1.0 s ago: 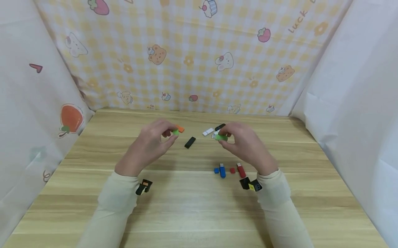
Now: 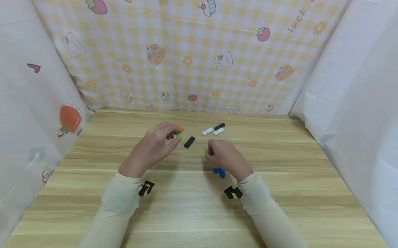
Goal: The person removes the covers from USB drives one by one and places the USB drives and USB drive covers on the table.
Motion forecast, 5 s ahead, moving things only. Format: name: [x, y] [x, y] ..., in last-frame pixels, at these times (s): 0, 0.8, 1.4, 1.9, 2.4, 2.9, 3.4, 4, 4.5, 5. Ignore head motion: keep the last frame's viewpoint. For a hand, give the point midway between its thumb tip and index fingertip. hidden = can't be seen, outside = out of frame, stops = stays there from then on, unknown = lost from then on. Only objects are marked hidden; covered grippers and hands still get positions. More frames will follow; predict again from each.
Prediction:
green USB drive: [206, 152] hidden hidden [203, 170] stops
green USB drive cap: [179, 136] [180, 137] [181, 137] [183, 140] [190, 149] [194, 165] [196, 166] stops
left hand: [178, 137] [179, 138] [180, 139] [181, 142] [188, 152] [192, 168] [195, 169] [195, 168] [190, 158] [187, 142]
right hand: [207, 157] [202, 172] [200, 173] [204, 161] [214, 149] [214, 148] [214, 148] [214, 149] [216, 148] [217, 148]

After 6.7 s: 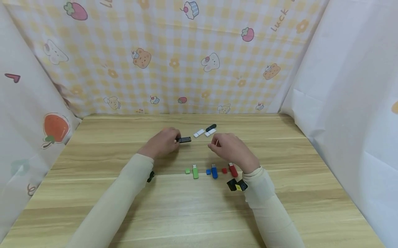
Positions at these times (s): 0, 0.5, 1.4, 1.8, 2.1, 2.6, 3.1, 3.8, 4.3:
black USB drive: [186, 140] [193, 141] [195, 148] [195, 147] [195, 146] [195, 146] [203, 141] [200, 142] [185, 157]
black USB drive cap: [178, 141] [184, 142] [186, 148] [186, 148] [185, 147] [186, 147] [176, 144] [167, 141] [169, 143]
left hand: [176, 142] [181, 145] [185, 152] [186, 151] [185, 150] [185, 150] [175, 147] [167, 144] [169, 146]
right hand: [208, 148] [201, 141] [192, 151] [192, 150] [191, 150] [191, 149] [200, 143] [199, 145] [185, 160]

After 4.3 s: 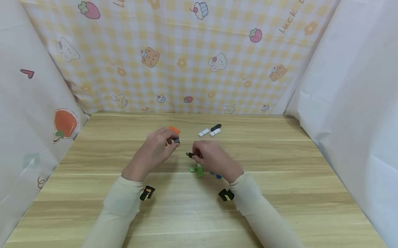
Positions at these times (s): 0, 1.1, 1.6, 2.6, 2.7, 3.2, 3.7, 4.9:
black USB drive: [191, 155] [180, 173] stops
black USB drive cap: [177, 141] [177, 141] [176, 141] [172, 156] [172, 158] [172, 165] [172, 167] [170, 169]
left hand: [176, 144] [176, 144] [175, 144] [171, 158] [171, 161] [168, 169] [166, 170] [172, 154]
right hand: [191, 158] [177, 170] [176, 174] [195, 151] [198, 149] [206, 144] [209, 142] [219, 138]

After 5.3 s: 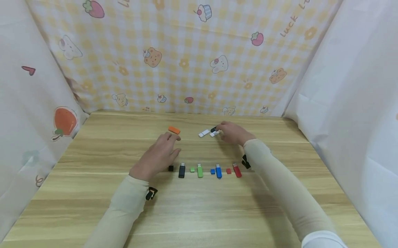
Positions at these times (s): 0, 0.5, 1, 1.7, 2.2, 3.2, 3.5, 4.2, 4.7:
white USB drive: [215, 133] [215, 134] [216, 137] [214, 134] [211, 137] [209, 143] stops
white USB drive cap: [212, 134] [212, 135] [213, 137] [208, 133] [204, 136] [201, 143] stops
left hand: [177, 146] [177, 146] [178, 147] [182, 143] [196, 140] [199, 144] stops
right hand: [217, 135] [215, 134] [216, 137] [209, 136] [207, 137] [202, 144] stops

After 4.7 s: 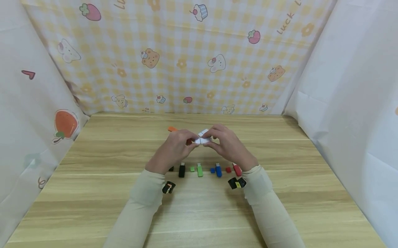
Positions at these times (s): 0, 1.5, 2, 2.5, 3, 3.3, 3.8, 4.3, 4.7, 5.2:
white USB drive: [205, 141] hidden [236, 135] [233, 136] [232, 147] [231, 150] [231, 152] [232, 154] stops
white USB drive cap: [198, 141] hidden [174, 133] [177, 133] [189, 137] [192, 140] [196, 142] [198, 143] [207, 146] [221, 145]

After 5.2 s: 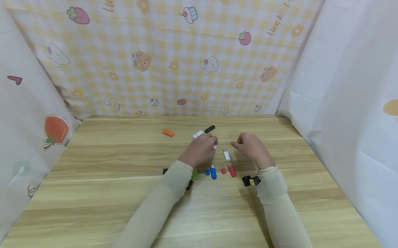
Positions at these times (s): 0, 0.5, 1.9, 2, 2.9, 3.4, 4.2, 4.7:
white USB drive cap: [215, 146] hidden [222, 154] [222, 154] [222, 154] [222, 154] [222, 154] hidden
white USB drive with cap: [198, 134] [198, 134] [198, 134] [198, 134] [198, 134] [199, 131] [205, 137] [202, 142]
left hand: [214, 148] [218, 153] [200, 135] [197, 134] [192, 137] [190, 134] [197, 139] [195, 144]
right hand: [233, 146] [233, 146] [235, 146] [235, 146] [232, 141] [227, 140] [211, 136] [201, 144]

